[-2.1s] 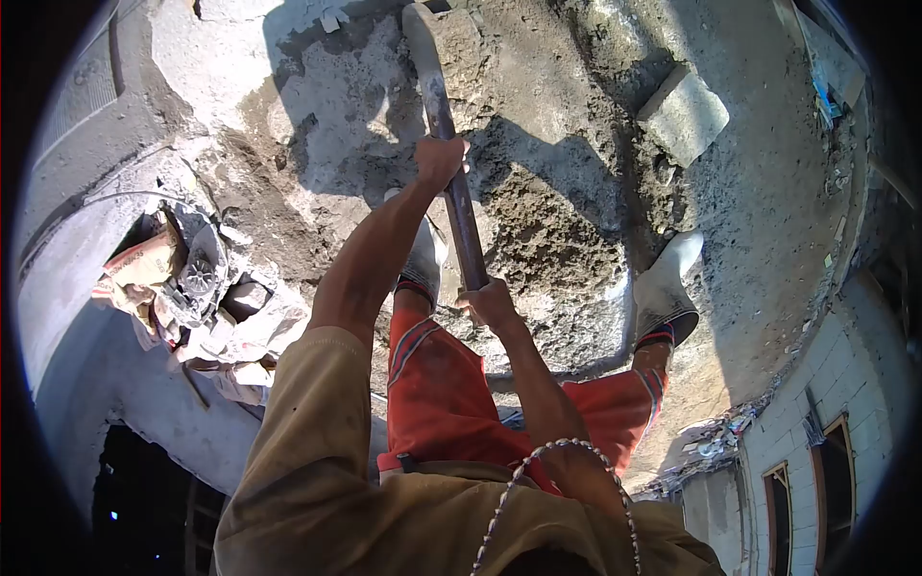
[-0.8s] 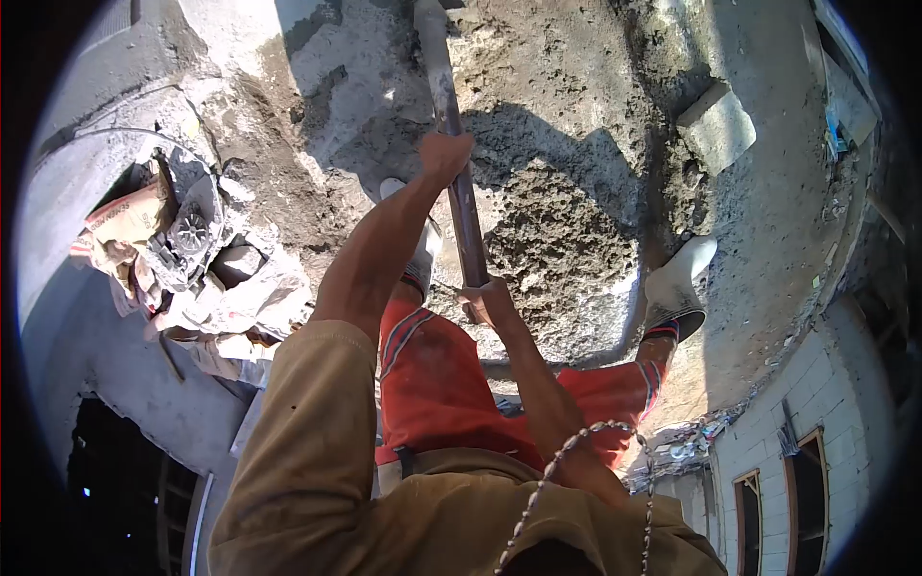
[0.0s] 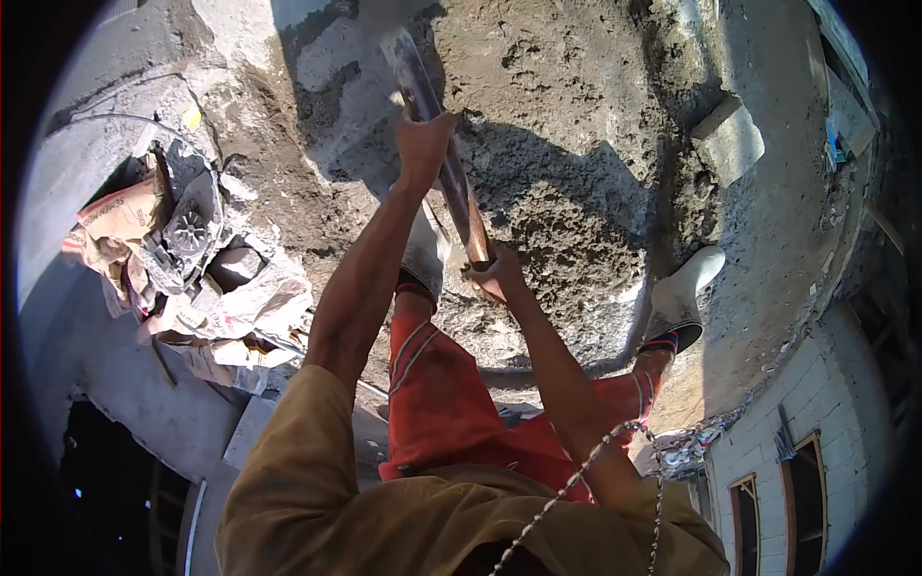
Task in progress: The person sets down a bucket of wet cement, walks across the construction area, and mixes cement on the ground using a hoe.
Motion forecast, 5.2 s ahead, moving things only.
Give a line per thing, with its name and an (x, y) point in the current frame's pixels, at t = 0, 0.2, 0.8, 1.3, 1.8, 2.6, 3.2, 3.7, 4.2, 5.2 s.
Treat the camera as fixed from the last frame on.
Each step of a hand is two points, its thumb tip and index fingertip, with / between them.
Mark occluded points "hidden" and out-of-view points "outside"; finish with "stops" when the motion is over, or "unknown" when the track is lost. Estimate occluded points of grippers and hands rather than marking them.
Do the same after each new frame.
wooden-handled hoe: (429, 118) (476, 100) (541, 268) (354, 142) (378, 176) (392, 130) (473, 228) (400, 253) (290, 162) (327, 170)
left hand: (453, 122)/(448, 128) (489, 66)/(480, 70) (552, 278)/(542, 286) (384, 168)/(382, 174) (392, 170)/(389, 178) (424, 141)/(418, 146) (490, 241)/(479, 247) (426, 273)/(424, 276) (302, 153)/(303, 160) (346, 179)/(345, 183)
right hand: (467, 279)/(476, 263) (483, 215)/(489, 212) (525, 406)/(527, 410) (441, 319)/(449, 299) (416, 311)/(424, 307) (460, 300)/(469, 292) (489, 382)/(495, 386) (476, 400)/(486, 384) (334, 274)/(347, 266) (392, 309)/(403, 297)

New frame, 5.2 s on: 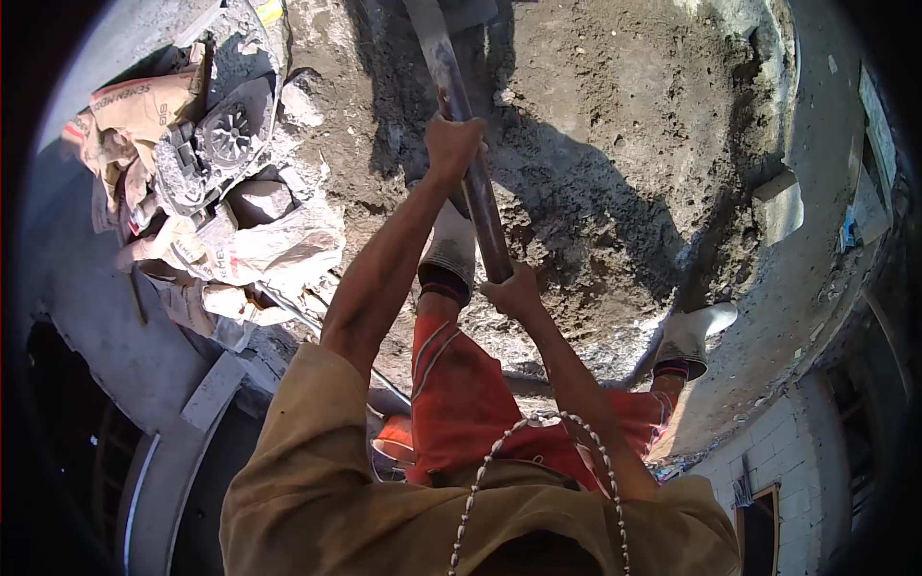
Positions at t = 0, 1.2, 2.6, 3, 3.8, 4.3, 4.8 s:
wooden-handled hoe: (457, 112) (501, 281) (534, 243) (581, 400) (726, 186) (688, 282) (630, 392)
left hand: (481, 129)/(470, 134) (520, 287)/(518, 292) (547, 256)/(539, 263) (601, 418)/(595, 420) (716, 158)/(717, 162) (686, 300)/(680, 301) (629, 411)/(620, 411)
right hand: (486, 289)/(497, 279) (560, 402)/(566, 390) (543, 394)/(548, 387) (598, 531)/(607, 517) (736, 281)/(741, 269) (672, 397)/(676, 389) (621, 506)/(626, 496)

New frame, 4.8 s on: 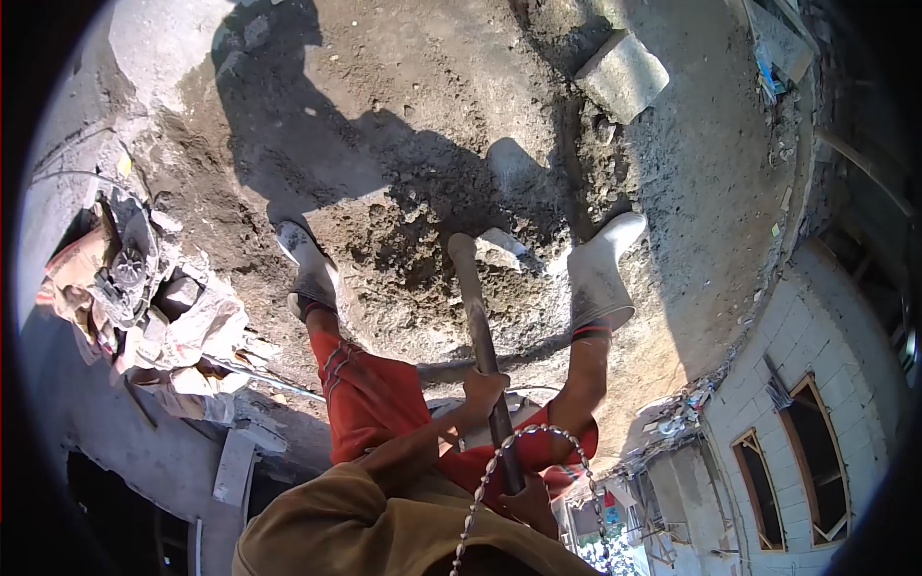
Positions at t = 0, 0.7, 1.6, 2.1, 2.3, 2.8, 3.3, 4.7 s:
wooden-handled hoe: (486, 353) (450, 203) (339, 166) (395, 274) (430, 356) (348, 283) (280, 144) (193, 192)
left hand: (502, 373)/(495, 374) (471, 219)/(470, 223) (370, 172)/(372, 175) (420, 283)/(422, 287) (459, 365)/(461, 368) (381, 296)/(382, 295) (297, 134)/(299, 138) (210, 179)/(213, 179)
right hand: (506, 482)/(520, 469) (475, 343)/(492, 327) (411, 292)/(432, 269) (453, 395)/(465, 379) (497, 476)/(515, 457) (427, 412)/(448, 383) (319, 247)/(333, 237) (249, 270)/(263, 253)

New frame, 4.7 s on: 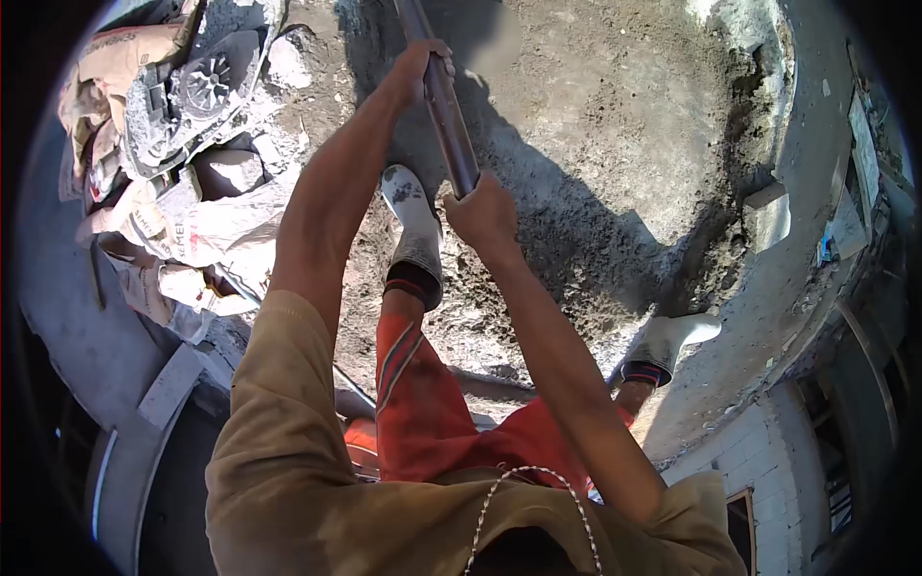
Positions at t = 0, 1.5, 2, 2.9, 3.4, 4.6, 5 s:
wooden-handled hoe: (425, 50) (574, 418) (332, 570) hidden hidden (595, 519) (572, 514)
left hand: (447, 55)/(447, 58) (561, 381)/(562, 385) (167, 302)/(212, 328) unknown
right hand: (454, 206)/(481, 196) (638, 544)/(648, 525) outside (808, 549)/(773, 554) (792, 560)/(765, 558) outside outside/(387, 552)

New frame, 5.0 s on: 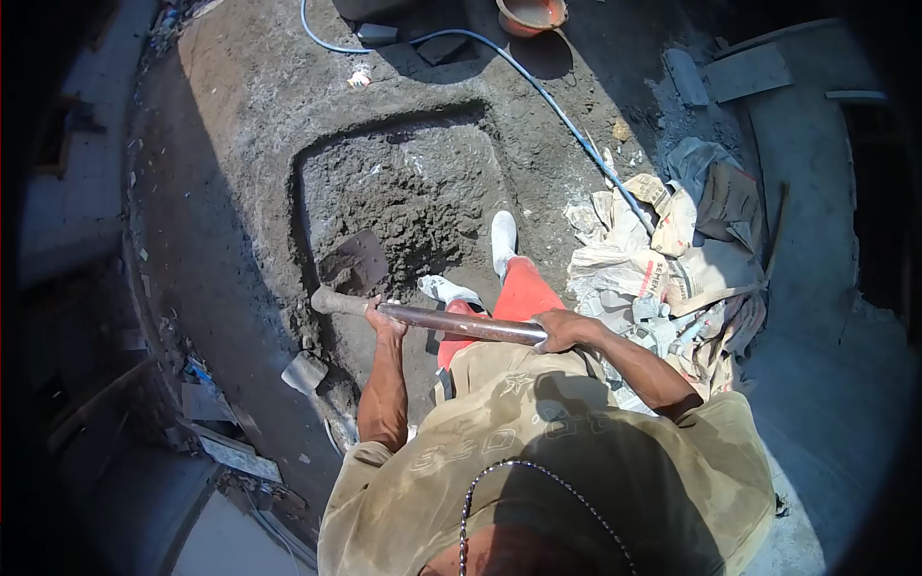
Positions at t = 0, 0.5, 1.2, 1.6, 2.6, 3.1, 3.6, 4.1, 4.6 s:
wooden-handled hoe: (415, 315) (490, 136) (524, 176) (473, 245) (445, 230) (456, 224) (386, 270) (392, 327) (489, 167)
left hand: (378, 295)/(382, 300) (501, 134)/(501, 143) (540, 195)/(538, 205) (479, 258)/(474, 263) (445, 232)/(447, 235) (483, 220)/(482, 222) (391, 259)/(394, 263) (370, 314)/(374, 318) (436, 175)/(441, 181)
right hand: (539, 350)/(537, 326) (565, 225)/(570, 212) (556, 253)/(564, 245) (468, 334)/(480, 325) (512, 247)/(512, 244) (554, 262)/(555, 253) (518, 317)/(516, 305) (501, 350)/(495, 330) (596, 185)/(586, 167)

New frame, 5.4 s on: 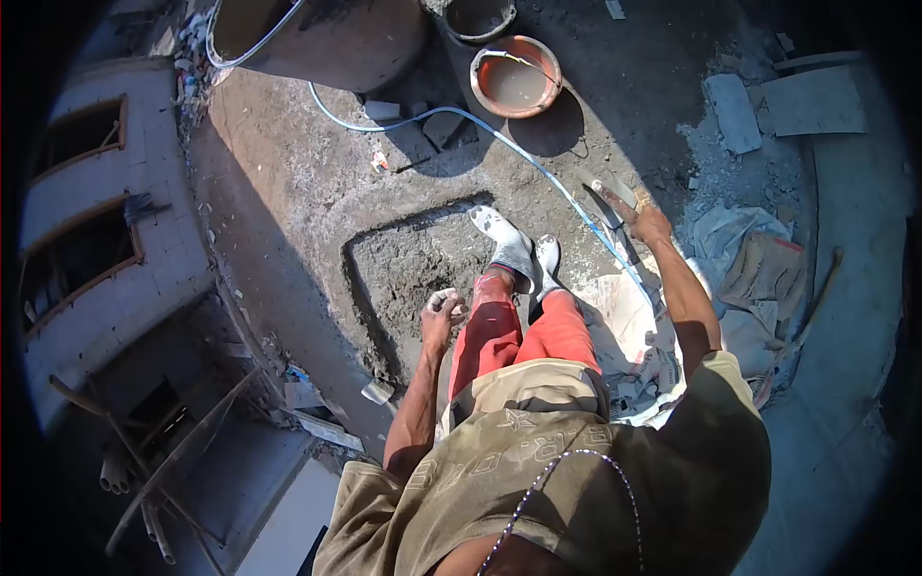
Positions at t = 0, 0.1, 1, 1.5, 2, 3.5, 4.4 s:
orange plastic bucket: (516, 78) (516, 78) (515, 78) (509, 89) (475, 167) (466, 273) (548, 81)
left hand: (455, 302)/(456, 297) (405, 321)/(408, 318) (474, 364)/(486, 370) (526, 295)/(537, 297) (488, 243)/(505, 236) (471, 346)/(494, 331) (494, 294)/(508, 298)
right hand: (636, 229)/(642, 223) (645, 223)/(650, 215) (494, 59)/(501, 49) (472, 84)/(490, 78) (412, 221)/(413, 192) (423, 336)/(429, 320) (524, 76)/(539, 74)

